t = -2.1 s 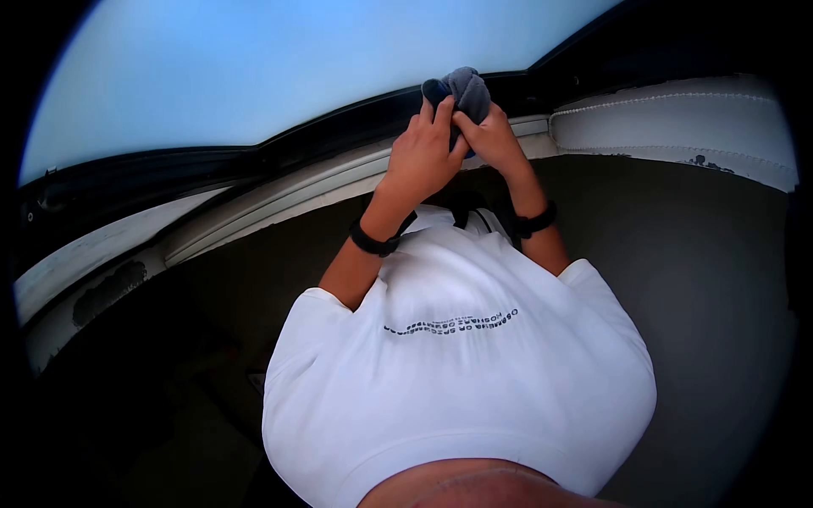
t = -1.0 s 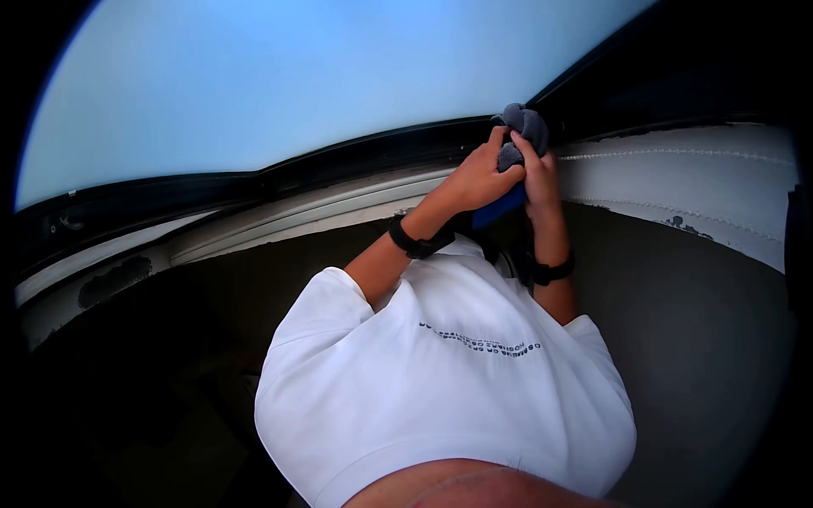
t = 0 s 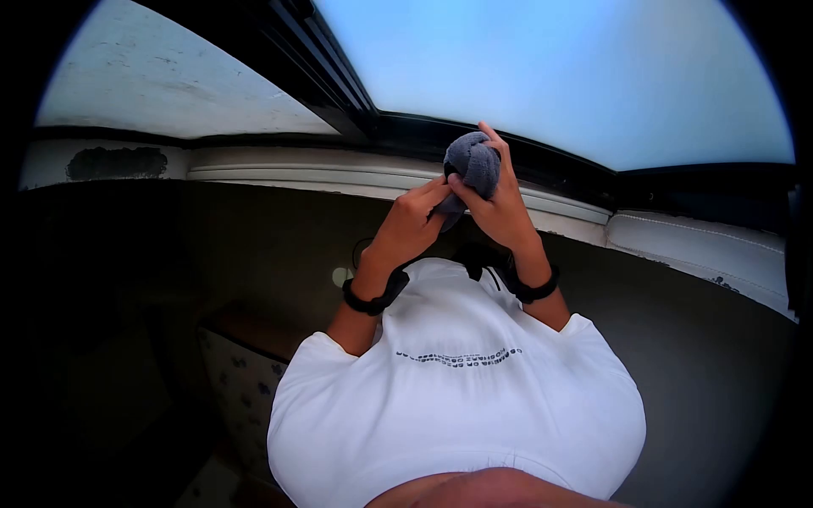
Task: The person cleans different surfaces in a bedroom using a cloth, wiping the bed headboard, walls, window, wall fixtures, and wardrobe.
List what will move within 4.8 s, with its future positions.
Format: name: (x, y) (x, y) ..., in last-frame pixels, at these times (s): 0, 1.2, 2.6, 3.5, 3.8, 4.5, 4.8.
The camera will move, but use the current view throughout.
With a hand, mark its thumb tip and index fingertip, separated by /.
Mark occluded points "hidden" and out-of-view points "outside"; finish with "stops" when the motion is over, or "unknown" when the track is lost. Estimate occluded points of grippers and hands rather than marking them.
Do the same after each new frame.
gray and blue cloth: (470, 165) (511, 179) (449, 166) (520, 184) (578, 200) (522, 184) (417, 191)
black-framed sliding window screen: (171, 83) (171, 83) (180, 116) (202, 105) (201, 104) (160, 119) (219, 112)
left hand: (441, 205)/(455, 177) (332, 127)/(318, 112) (375, 122)/(329, 110) (374, 129)/(332, 117) (373, 129)/(333, 118) (352, 143)/(341, 122) (387, 173)/(397, 139)
right hand: (454, 174)/(471, 141) (512, 149)/(519, 149) (462, 143)/(474, 139) (530, 164)/(540, 157) (592, 179)/(601, 178) (533, 176)/(547, 176) (431, 203)/(417, 170)

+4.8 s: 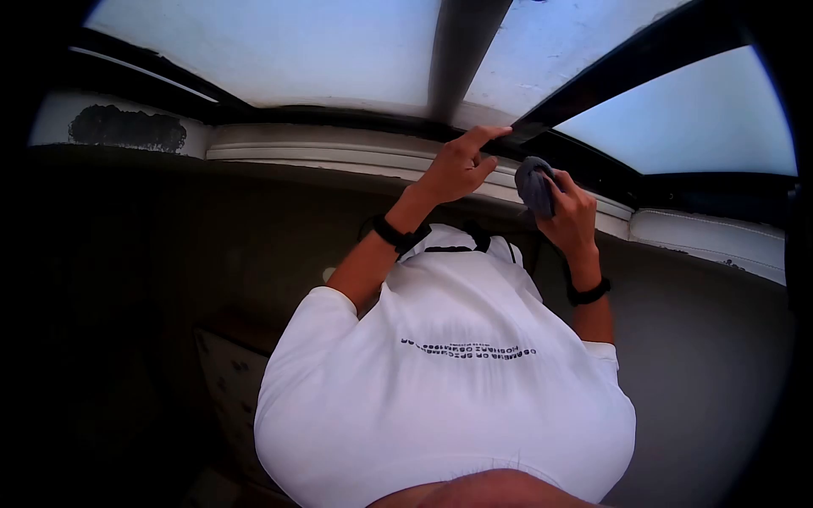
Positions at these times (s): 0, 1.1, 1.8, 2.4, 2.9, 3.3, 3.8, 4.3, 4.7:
gray and blue cloth: (535, 187) (636, 192) (657, 204) (529, 177) (401, 139) (359, 137) (304, 117) (355, 126) (326, 130)
black-framed sliding window screen: (368, 57) (587, 106) (625, 121) (615, 118) (581, 107) stops
left hand: (506, 167)/(520, 137) (357, 103)/(357, 88) (420, 120)/(422, 104) (451, 174)/(434, 110) (398, 185)/(393, 132) (350, 175)/(349, 134) (304, 151)/(307, 131) (343, 153)/(344, 141) (279, 136)/(285, 139)
right hand: (542, 199)/(541, 168) (635, 177)/(656, 178) (659, 188)/(675, 193) (517, 177)/(533, 152) (388, 140)/(406, 132) (346, 135)/(371, 132) (303, 129)/(324, 119) (348, 123)/(370, 122) (323, 118)/(341, 115)

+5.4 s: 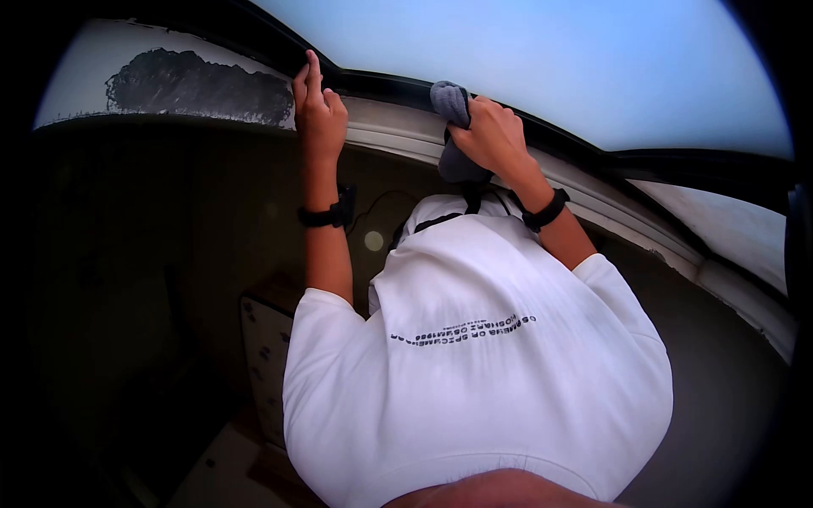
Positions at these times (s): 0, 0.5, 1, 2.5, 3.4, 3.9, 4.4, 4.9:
gray and blue cloth: (453, 127) (348, 110) (391, 110) (531, 163) (482, 160) (363, 126) (370, 127) (276, 196)
left hand: (324, 85)/(311, 47) (314, 59)/(309, 43) (288, 46)/(285, 55) (279, 49)/(286, 61) (382, 126)/(383, 105) (391, 160)/(370, 127) (378, 157)/(378, 148) (264, 220)/(273, 191)
right hand: (455, 122)/(465, 115) (353, 106)/(351, 85) (400, 116)/(404, 98) (532, 150)/(547, 153) (484, 143)/(498, 135) (362, 123)/(381, 118) (355, 127)/(385, 109) (270, 215)/(302, 196)

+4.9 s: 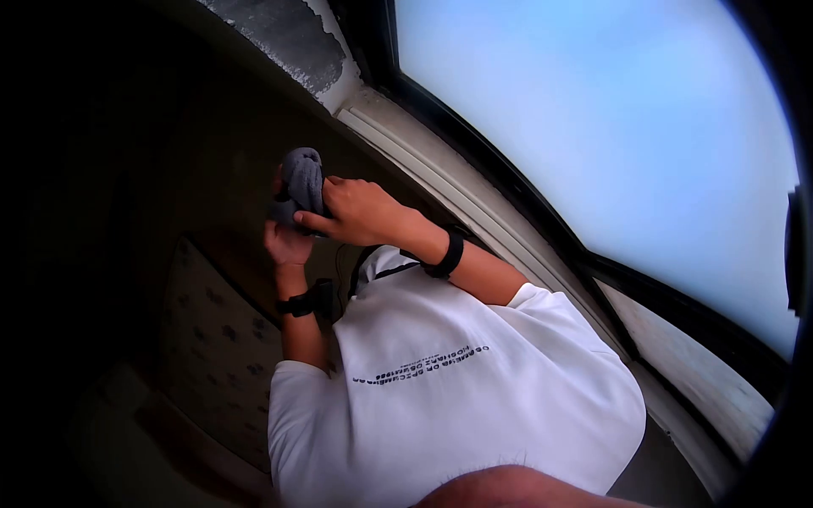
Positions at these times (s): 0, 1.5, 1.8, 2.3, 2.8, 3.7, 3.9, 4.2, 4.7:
gray and blue cloth: (300, 188) (216, 35) (200, 21) (168, 20) (172, 15) (168, 14) (160, 19) stops
left hand: (270, 205)/(288, 175) (222, 49)/(210, 20) (197, 25)/(190, 4) (149, 32)/(148, 35) (158, 9)/(152, 15) (160, 25)/(162, 23) (159, 24)/(162, 14) stops
right hand: (301, 215)/(337, 204) (208, 58)/(215, 46) (181, 52)/(193, 41) (144, 39)/(162, 16) (151, 26)/(160, 20) (151, 25)/(155, 13) (149, 24)/(156, 7) (152, 26)/(160, 12) (160, 24)/(169, 10)

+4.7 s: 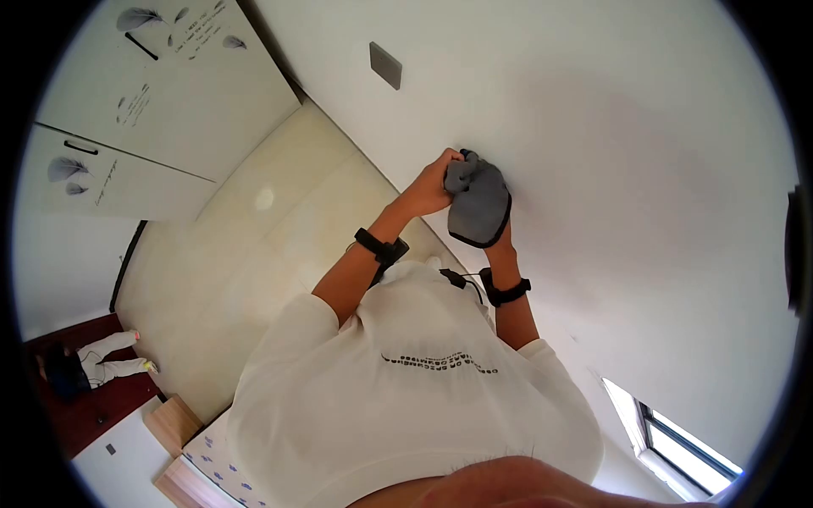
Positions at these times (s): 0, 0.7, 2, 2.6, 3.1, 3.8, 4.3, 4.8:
gray and blue cloth: (476, 198) (444, 174) (420, 206) (445, 202) (383, 150) (356, 138) (390, 165) (389, 170)
small metal blade: hidden hidden hidden hidden (373, 109) hidden hidden (359, 118)
left hand: (463, 193)/(468, 164) (451, 194)/(450, 160) (401, 153)/(410, 174) (424, 184)/(433, 168) (364, 127)/(368, 117) (334, 124)/(336, 115) (365, 158)/(364, 148) (360, 117)/(361, 113)
right hand: (469, 198)/(481, 174) (451, 189)/(469, 165) (434, 215)/(438, 188) (433, 200)/(450, 174) (383, 146)/(406, 128) (348, 129)/(349, 118) (378, 154)/(378, 142) (378, 174)/(393, 152)

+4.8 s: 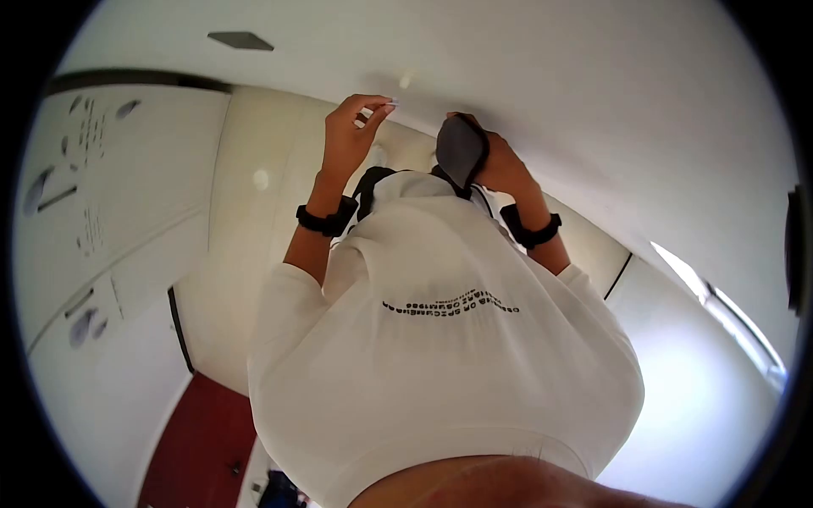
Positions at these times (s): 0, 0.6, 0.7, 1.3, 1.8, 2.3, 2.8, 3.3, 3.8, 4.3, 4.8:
gray and blue cloth: (460, 152) (451, 125) (453, 126) (456, 124) (459, 123) (459, 122) (454, 125) (461, 123) (454, 124) (446, 127) (460, 127)
small metal blade: (389, 104) (422, 95) (424, 95) (426, 97) (427, 98) (430, 97) (433, 96) (432, 95) (435, 94) (436, 94) (435, 100)
left hand: (390, 104)/(388, 97) (418, 97)/(422, 89) (420, 97)/(423, 89) (418, 95)/(422, 87) (422, 96)/(425, 87) (426, 96)/(429, 87) (425, 97)/(431, 91) (426, 96)/(431, 89) (424, 97)/(433, 88) (425, 93)/(434, 88) (431, 100)/(435, 93)
right hand: (451, 164)/(450, 127) (428, 123)/(445, 107) (428, 120)/(446, 105) (431, 120)/(449, 101) (437, 122)/(451, 110) (440, 123)/(454, 108) (440, 128)/(458, 100) stops

